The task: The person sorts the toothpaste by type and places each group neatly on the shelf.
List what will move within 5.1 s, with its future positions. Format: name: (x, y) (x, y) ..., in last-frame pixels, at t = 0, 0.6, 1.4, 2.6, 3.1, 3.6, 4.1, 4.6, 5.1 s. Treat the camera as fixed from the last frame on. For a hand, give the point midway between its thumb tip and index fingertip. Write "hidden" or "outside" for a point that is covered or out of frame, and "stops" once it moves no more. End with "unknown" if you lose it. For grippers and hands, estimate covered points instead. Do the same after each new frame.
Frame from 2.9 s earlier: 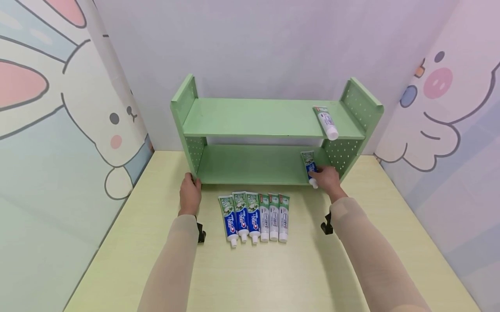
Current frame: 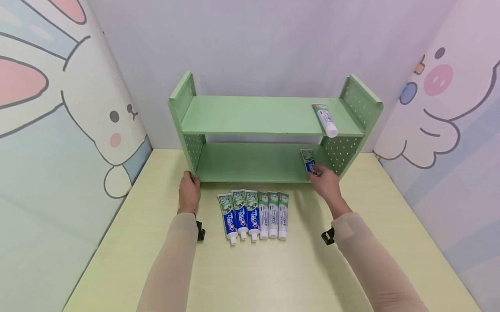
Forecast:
right hand: (314, 170) (308, 177) (298, 195) (288, 212) (287, 217) stops

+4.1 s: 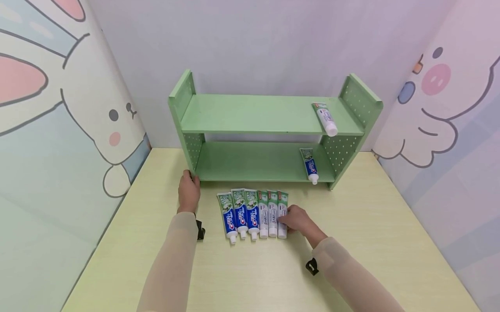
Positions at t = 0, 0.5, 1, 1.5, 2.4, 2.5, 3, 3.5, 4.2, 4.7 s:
white and green toothpaste tube: (282, 215) (283, 215) (283, 214) (283, 214) (284, 211) (284, 210) (284, 208) (286, 205) (287, 200) (288, 195)
right hand: (284, 220) (284, 219) (285, 218) (286, 219) (287, 215) (287, 215) (287, 213) (288, 211) (290, 204) (291, 199)

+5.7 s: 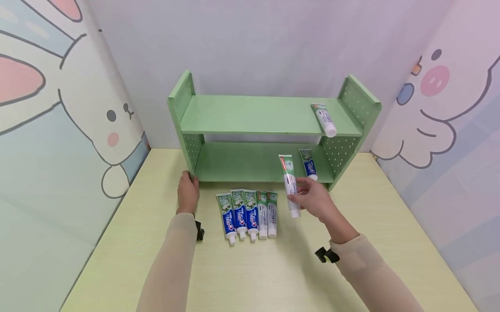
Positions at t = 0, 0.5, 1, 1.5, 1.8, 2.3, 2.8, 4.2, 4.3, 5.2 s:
white and green toothpaste tube: (290, 185) (291, 180) (293, 176) (292, 166) (292, 155) (289, 141) (291, 125) (286, 117) stops
right hand: (294, 190) (295, 186) (297, 181) (297, 171) (296, 160) (292, 145) (294, 127) (290, 116) stops

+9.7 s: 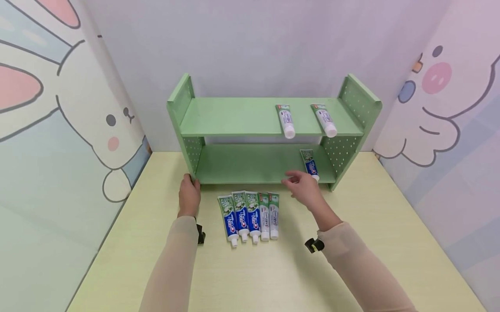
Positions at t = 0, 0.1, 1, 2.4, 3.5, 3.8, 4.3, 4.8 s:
right hand: (285, 179) (284, 180) (280, 201) (277, 221) stops

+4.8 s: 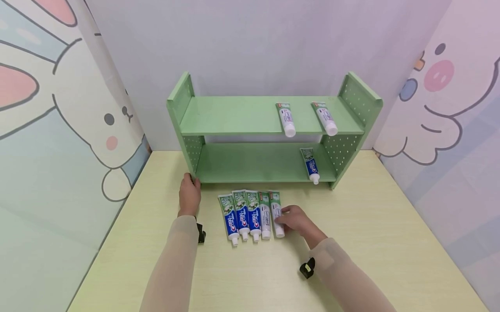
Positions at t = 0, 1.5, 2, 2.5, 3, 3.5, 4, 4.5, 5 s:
white and green toothpaste tube: (277, 214) (275, 207) (272, 204) (270, 202) (268, 199) (268, 196) (266, 193) (262, 187) (260, 182)
right hand: (280, 220) (278, 214) (276, 211) (274, 208) (273, 206) (272, 203) (270, 199) (266, 195) (264, 189)

